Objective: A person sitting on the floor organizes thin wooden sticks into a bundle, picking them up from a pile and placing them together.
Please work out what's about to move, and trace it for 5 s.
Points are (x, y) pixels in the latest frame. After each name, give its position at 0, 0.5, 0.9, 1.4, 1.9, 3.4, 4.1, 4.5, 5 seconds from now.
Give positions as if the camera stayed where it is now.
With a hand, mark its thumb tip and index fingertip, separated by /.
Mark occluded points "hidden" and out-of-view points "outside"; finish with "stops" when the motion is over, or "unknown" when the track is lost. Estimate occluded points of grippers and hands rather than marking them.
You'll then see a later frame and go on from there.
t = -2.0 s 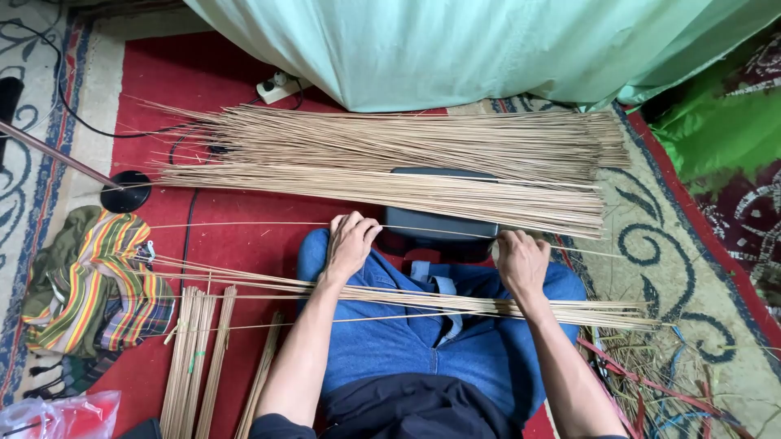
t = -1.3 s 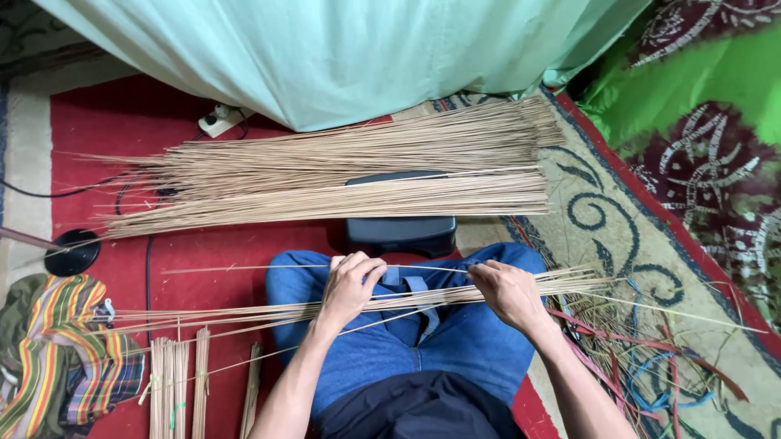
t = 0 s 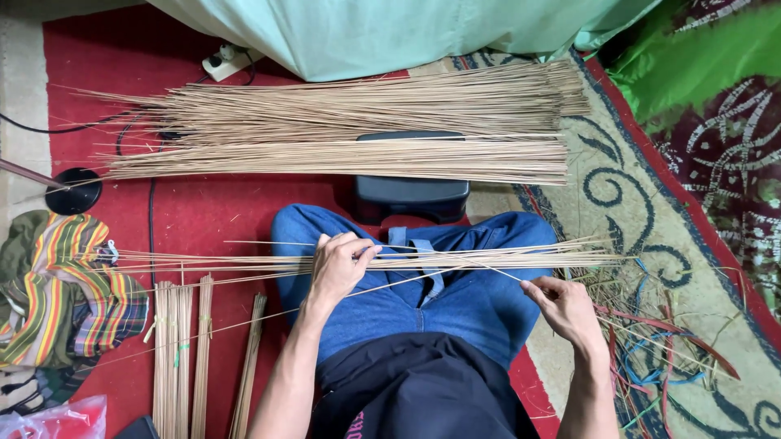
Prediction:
small bundle of thin wooden sticks: (384, 262) (384, 262) (384, 262) (384, 262) (384, 262) (382, 264) (382, 264) (384, 268) (374, 274)
thin wooden stick: (470, 262) (484, 268) (472, 275) (442, 284) (423, 277) hidden hidden hidden hidden
left hand: (378, 249)/(374, 249) (352, 255)/(345, 254) (360, 263)/(346, 257) (393, 276)/(386, 277) (346, 286)/(348, 284) (364, 270)/(372, 267) (371, 270)/(374, 256) (393, 275)/(369, 245) (387, 210)/(370, 182)
right hand: (525, 288)/(524, 294) (554, 296)/(551, 296) (542, 300)/(545, 310) (487, 297)/(486, 306) (469, 282)/(469, 281) (464, 264)/(461, 259) (445, 280)/(454, 252) (439, 278)/(448, 249) (435, 199)/(436, 180)

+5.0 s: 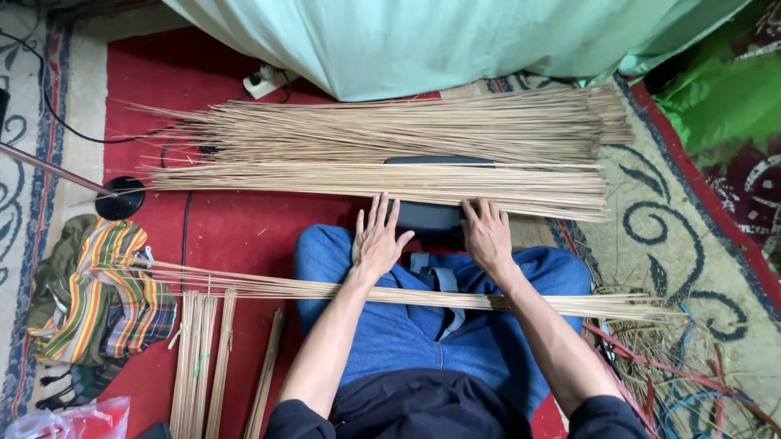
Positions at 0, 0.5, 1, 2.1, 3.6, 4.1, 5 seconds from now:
thin wooden stick: hidden (405, 216) (413, 226) (476, 303) (472, 298) (472, 299) (465, 308)
left hand: (412, 232)/(397, 202) (401, 236)/(393, 212) (393, 229)/(388, 220) (383, 291)/(389, 284) (310, 303)/(306, 302) (320, 313)/(313, 307) (359, 302)/(360, 300)
right hand: (462, 222)/(463, 202) (464, 225)/(469, 222) (483, 237)/(489, 235) (471, 306)/(467, 301) (526, 318)/(518, 323) (531, 322)/(524, 328) (498, 316)/(491, 321)

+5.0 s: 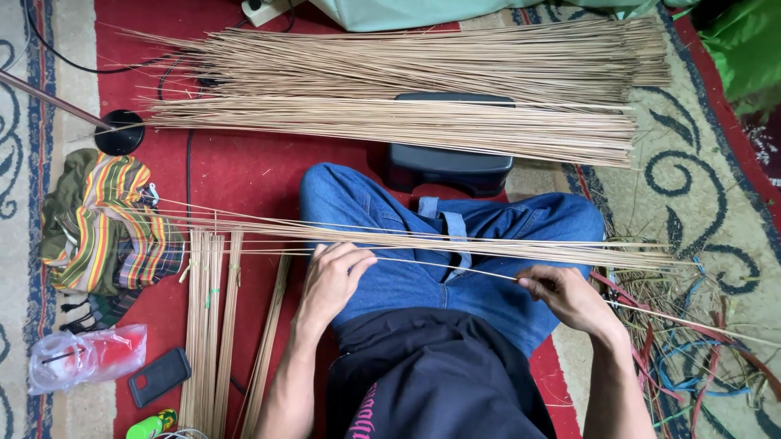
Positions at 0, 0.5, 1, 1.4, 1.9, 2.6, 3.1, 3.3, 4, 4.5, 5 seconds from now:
thin wooden stick: (488, 273) (455, 262) (450, 263) (449, 251) hidden hidden hidden hidden hidden hidden hidden
thin wooden stick: hidden hidden hidden hidden hidden hidden hidden (430, 156) (452, 200) (477, 262) (467, 282)
left hand: (376, 262)/(377, 260) (427, 261)/(433, 259) (422, 260)/(426, 258) (387, 244)/(391, 245) (382, 238)/(376, 238) (401, 263)/(387, 239) (425, 189)/(416, 153) (419, 188)/(413, 154) (403, 195)/(395, 196) (372, 257)/(372, 256) (391, 279)/(390, 278)
right hand: (523, 283)/(514, 287) (468, 265)/(458, 267) (480, 268)/(483, 278) (518, 256)/(516, 259) (505, 248)/(510, 247) (487, 273)/(495, 249) (482, 177)/(483, 160) (480, 173)/(482, 164) (548, 212)/(551, 214) (494, 270)/(493, 270) (476, 289)/(474, 284)

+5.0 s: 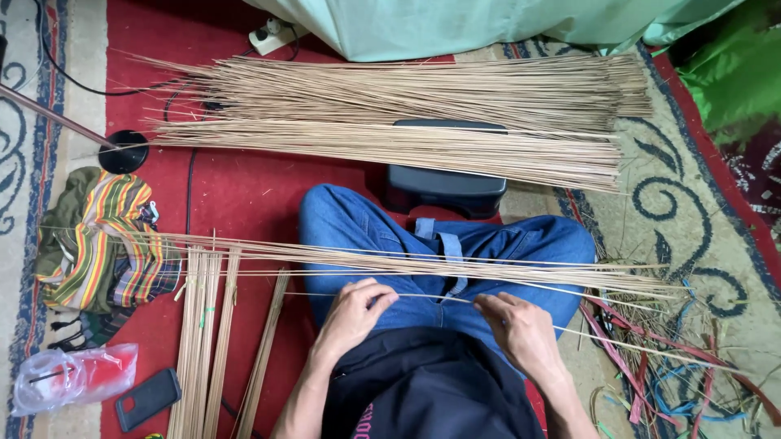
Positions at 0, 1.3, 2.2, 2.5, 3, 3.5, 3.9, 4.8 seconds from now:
thin wooden stick: (470, 301) (487, 297) (490, 294) (481, 302) (471, 292) (452, 298) (440, 274) hidden
left hand: (394, 298)/(393, 296) (393, 292)/(394, 297) (358, 292)/(363, 297) (410, 308)/(404, 288) (385, 287)/(390, 285) (425, 296)/(423, 292) (401, 275)/(403, 274) (379, 256)/(396, 250)
right hand: (478, 309)/(477, 303) (493, 301)/(491, 299) (507, 299)/(502, 300) (487, 304)/(482, 304) (512, 298)/(505, 302) (469, 303)/(462, 302) (488, 281)/(483, 280) (526, 269)/(517, 265)

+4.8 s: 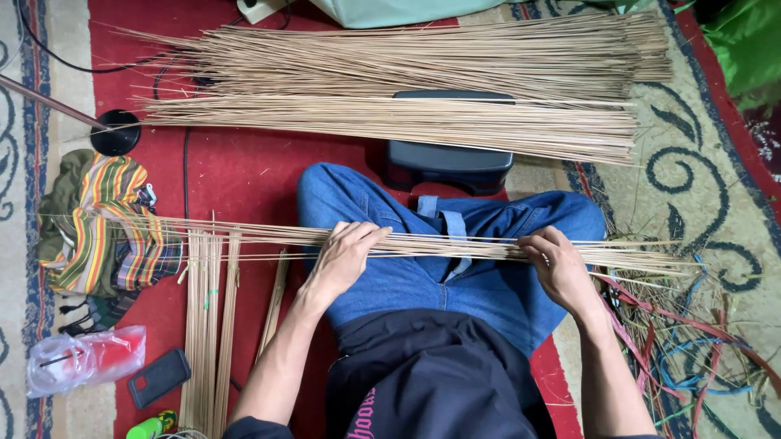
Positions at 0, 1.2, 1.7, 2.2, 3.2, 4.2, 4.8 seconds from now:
thin wooden stick: hidden hidden hidden (427, 148) (472, 219) (473, 278) (494, 287)
left hand: (373, 241)/(391, 234) (382, 254)/(383, 239) (413, 195)/(404, 163) (404, 167)/(397, 136) (393, 212)/(390, 205) (364, 268)/(358, 270) (336, 269)/(321, 276)
right hand: (526, 251)/(516, 247) (490, 262)/(489, 243) (478, 183)/(485, 162) (476, 163)/(483, 152) (550, 236)/(565, 236) (492, 279)/(496, 278) (499, 284)/(515, 297)

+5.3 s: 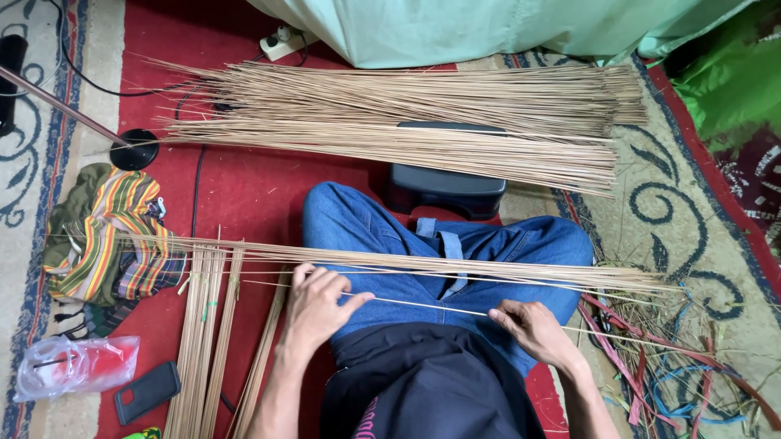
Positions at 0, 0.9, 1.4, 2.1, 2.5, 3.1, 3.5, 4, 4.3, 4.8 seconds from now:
thin wooden stick: (488, 315) (502, 293) (493, 300) (497, 300) (502, 304) (488, 303) (488, 300) (477, 296) (464, 299) (468, 282)
left hand: (372, 297)/(351, 293) (374, 283)/(362, 274) (347, 288)/(337, 291) (333, 293)/(316, 300) (345, 293)/(323, 299) (391, 290)/(385, 296) (390, 295)/(381, 297) (378, 291)/(381, 289) (350, 298)/(351, 301) (342, 287)/(345, 291)
right hand: (492, 313)/(511, 330) (492, 295)/(500, 304) (496, 299)/(510, 312) (506, 303)/(507, 305) (499, 306)/(500, 306) (483, 303)/(481, 310) (495, 304)/(491, 302) (488, 303)/(482, 300) (493, 305)/(485, 302) (526, 297)/(518, 296)

